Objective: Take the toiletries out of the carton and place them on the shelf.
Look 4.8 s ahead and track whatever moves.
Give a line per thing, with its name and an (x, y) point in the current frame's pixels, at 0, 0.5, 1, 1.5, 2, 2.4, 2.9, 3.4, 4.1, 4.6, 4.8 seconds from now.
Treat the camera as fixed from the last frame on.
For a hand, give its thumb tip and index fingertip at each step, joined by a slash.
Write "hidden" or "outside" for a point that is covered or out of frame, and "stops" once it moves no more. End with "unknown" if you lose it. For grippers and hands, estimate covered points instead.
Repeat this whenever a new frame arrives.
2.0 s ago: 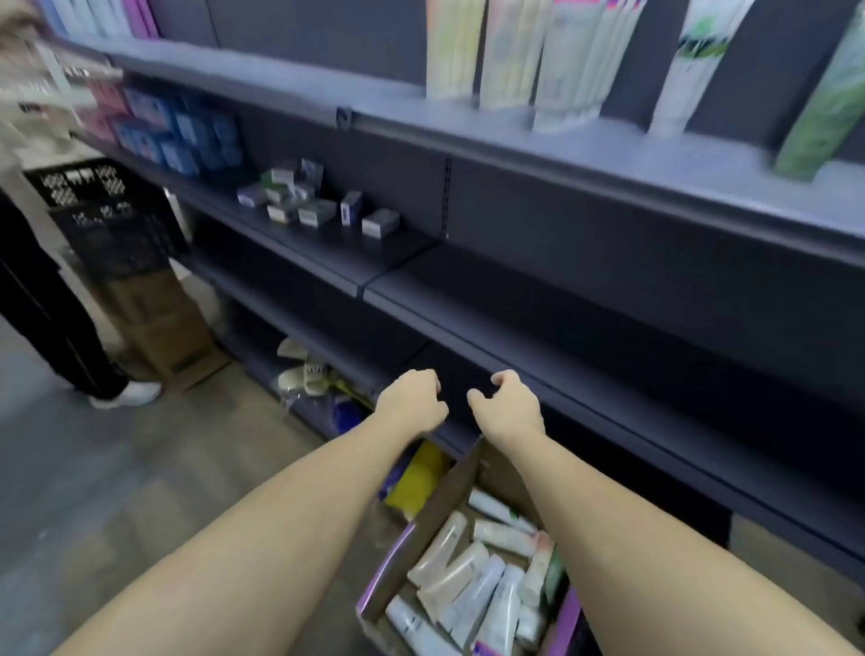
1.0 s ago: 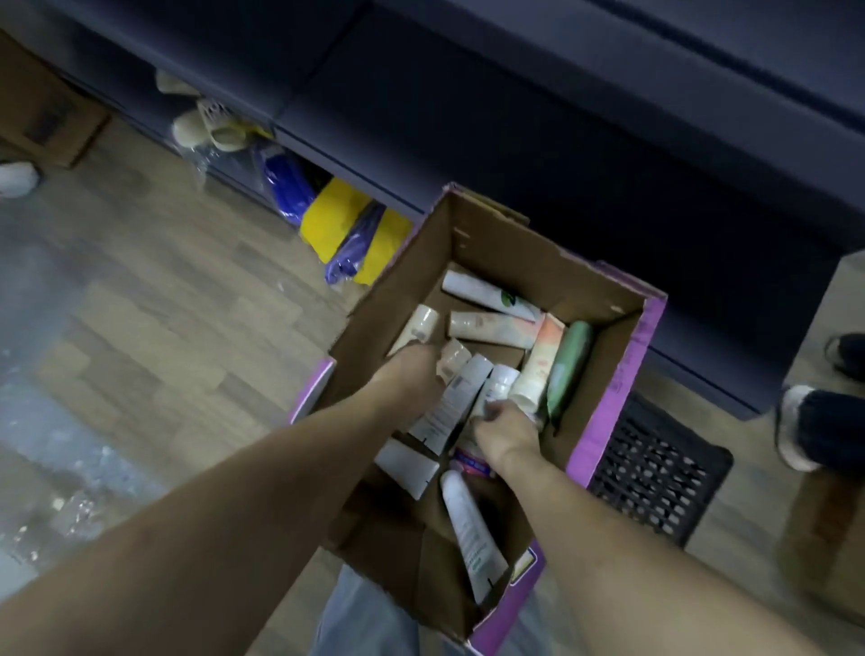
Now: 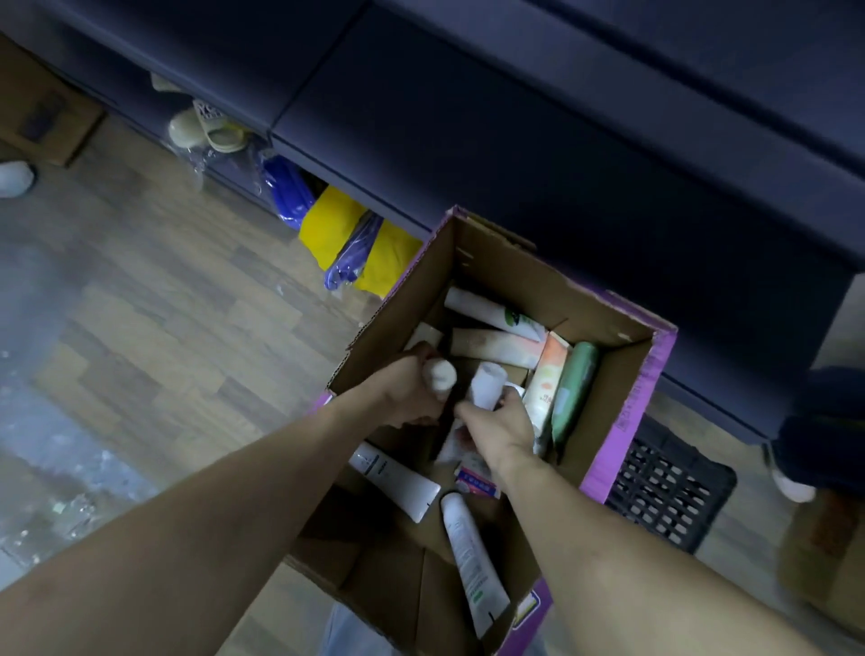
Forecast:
peach and yellow pastel tube: (437, 381) (451, 381) (444, 397) (457, 380) (445, 326) (417, 209) hidden hidden hidden hidden hidden
white tube with green cow label: (476, 403) (495, 407) (484, 417) (490, 437) (471, 484) (549, 480) hidden hidden hidden hidden hidden
left hand: (446, 390)/(445, 368) (455, 402)/(442, 371) (446, 387)/(436, 403) (449, 435)/(425, 403) (415, 477)/(381, 398) (331, 530)/(214, 374) unknown
right hand: (452, 408)/(470, 405) (507, 385)/(508, 392) (505, 420)/(488, 428) (490, 441)/(486, 448) (428, 509)/(456, 518) (444, 541)/(571, 502) unknown

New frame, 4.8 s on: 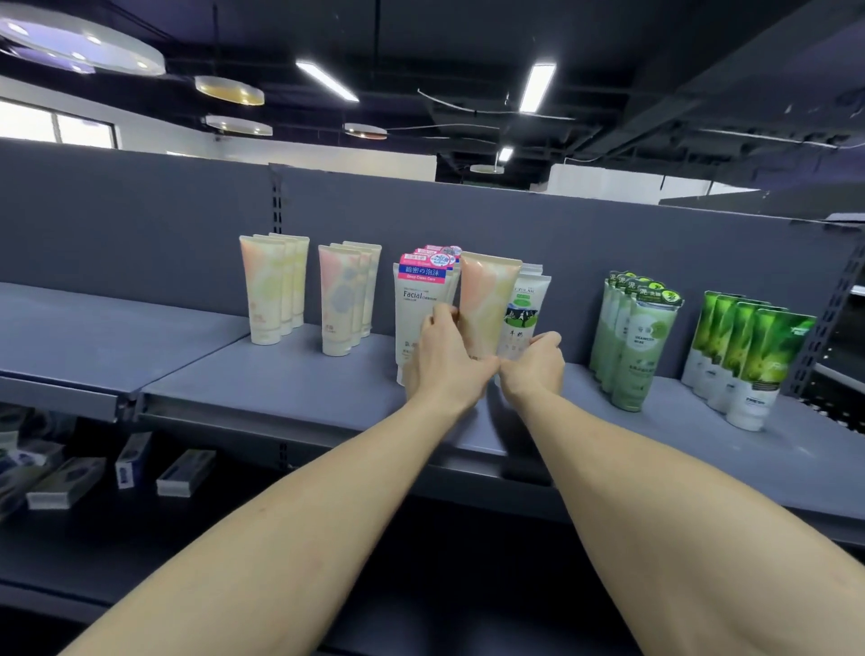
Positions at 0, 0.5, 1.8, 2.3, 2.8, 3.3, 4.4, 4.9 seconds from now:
peach and yellow pastel tube: (484, 308) (477, 312) (468, 327) (465, 327) (385, 341) (84, 353) (213, 280) (218, 281)
left hand: (499, 356)/(460, 321) (496, 355)/(456, 324) (483, 378)/(440, 333) (480, 375)/(436, 331) (415, 390)/(372, 344) (188, 402)/(150, 347) (259, 318)/(234, 294) (258, 320)/(237, 296)
right hand: (502, 357)/(534, 348) (501, 350)/(533, 346) (504, 372)/(505, 372) (502, 381)/(508, 380) (470, 352)/(465, 381) (283, 358)/(270, 389) (284, 316)/(272, 326) (287, 327)/(282, 343)

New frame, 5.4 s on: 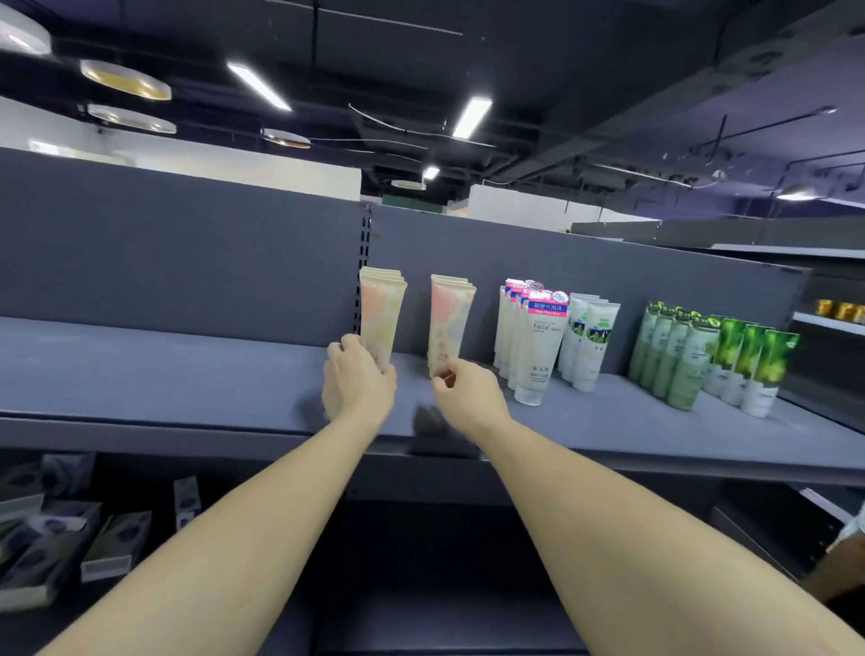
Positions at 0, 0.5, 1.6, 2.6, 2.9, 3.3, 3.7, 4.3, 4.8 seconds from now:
left hand: (385, 363)/(359, 346) (532, 546)/(509, 514) outside outside outside outside outside outside outside
right hand: (444, 378)/(435, 380) (580, 528)/(565, 502) outside outside outside outside outside outside outside

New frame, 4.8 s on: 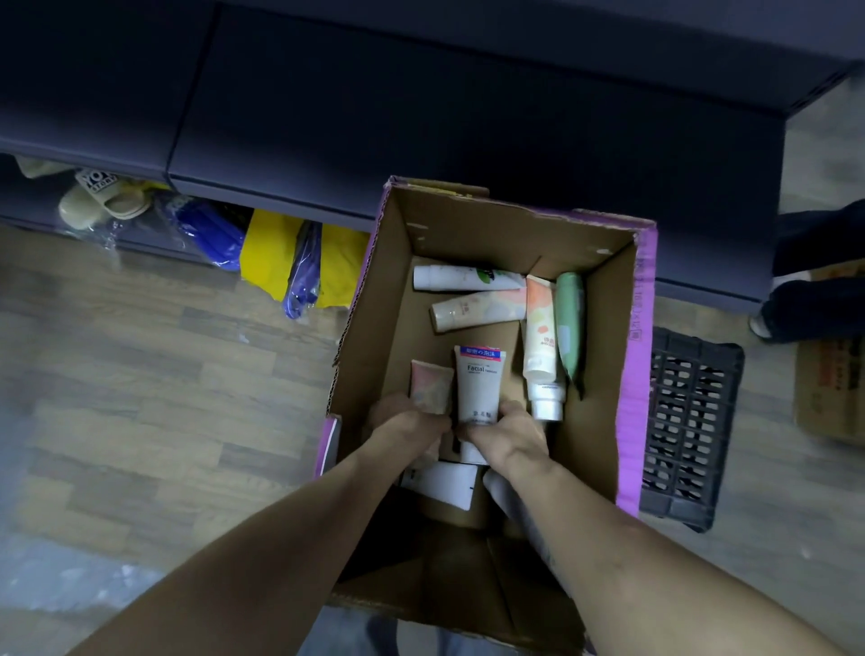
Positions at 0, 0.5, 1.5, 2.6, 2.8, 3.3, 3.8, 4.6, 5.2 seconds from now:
pink and grey pastel tube: (430, 396) (443, 372) hidden hidden hidden hidden hidden hidden hidden
white facial cleanser tube with pink and blue top: (478, 395) (525, 374) hidden hidden hidden hidden hidden hidden hidden
left hand: (444, 407)/(421, 417) (473, 423)/(425, 393) unknown
right hand: (461, 428)/(482, 414) (498, 416)/(533, 391) unknown

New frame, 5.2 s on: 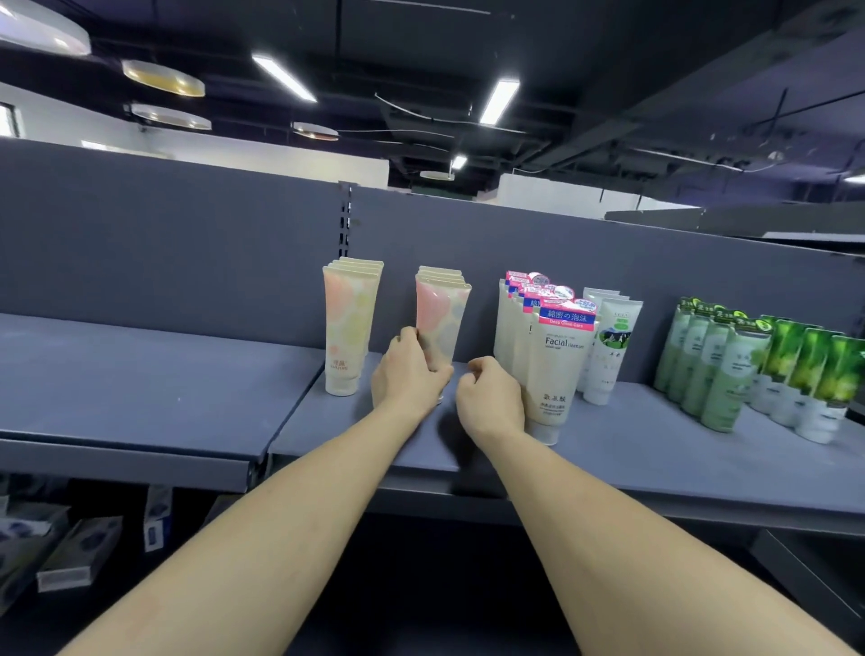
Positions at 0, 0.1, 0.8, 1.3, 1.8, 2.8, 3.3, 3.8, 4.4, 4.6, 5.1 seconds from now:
pink and grey pastel tube: (439, 330) (438, 330) (429, 346) stops
left hand: (444, 365)/(418, 346) (442, 363)/(418, 348) (442, 384)/(433, 383) outside outside outside outside outside outside outside outside
right hand: (476, 377)/(474, 362) (475, 378)/(473, 364) (501, 406)/(495, 389) outside outside outside outside outside outside outside outside

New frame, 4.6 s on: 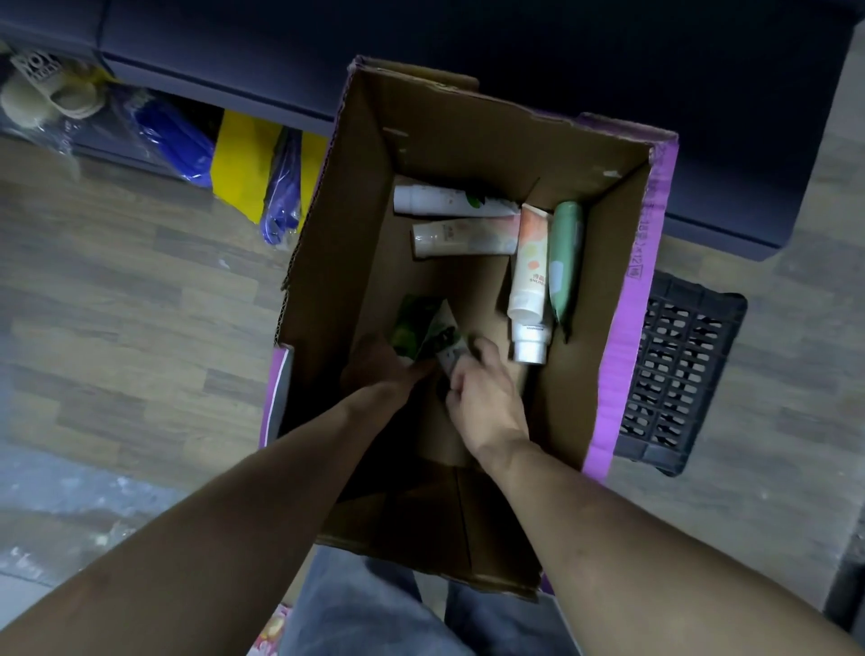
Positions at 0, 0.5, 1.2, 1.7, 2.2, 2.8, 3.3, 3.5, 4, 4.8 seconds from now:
green tube with white back: (415, 333) (410, 328) (422, 238) hidden hidden hidden hidden hidden hidden hidden
white tube with green cow label: (450, 345) (455, 363) (545, 251) hidden hidden hidden hidden hidden hidden hidden
left hand: (438, 356)/(391, 349) (416, 363)/(389, 355) (454, 308)/(376, 269) unknown
right hand: (462, 390)/(457, 381) (455, 385)/(464, 371) (488, 309)/(541, 269) unknown

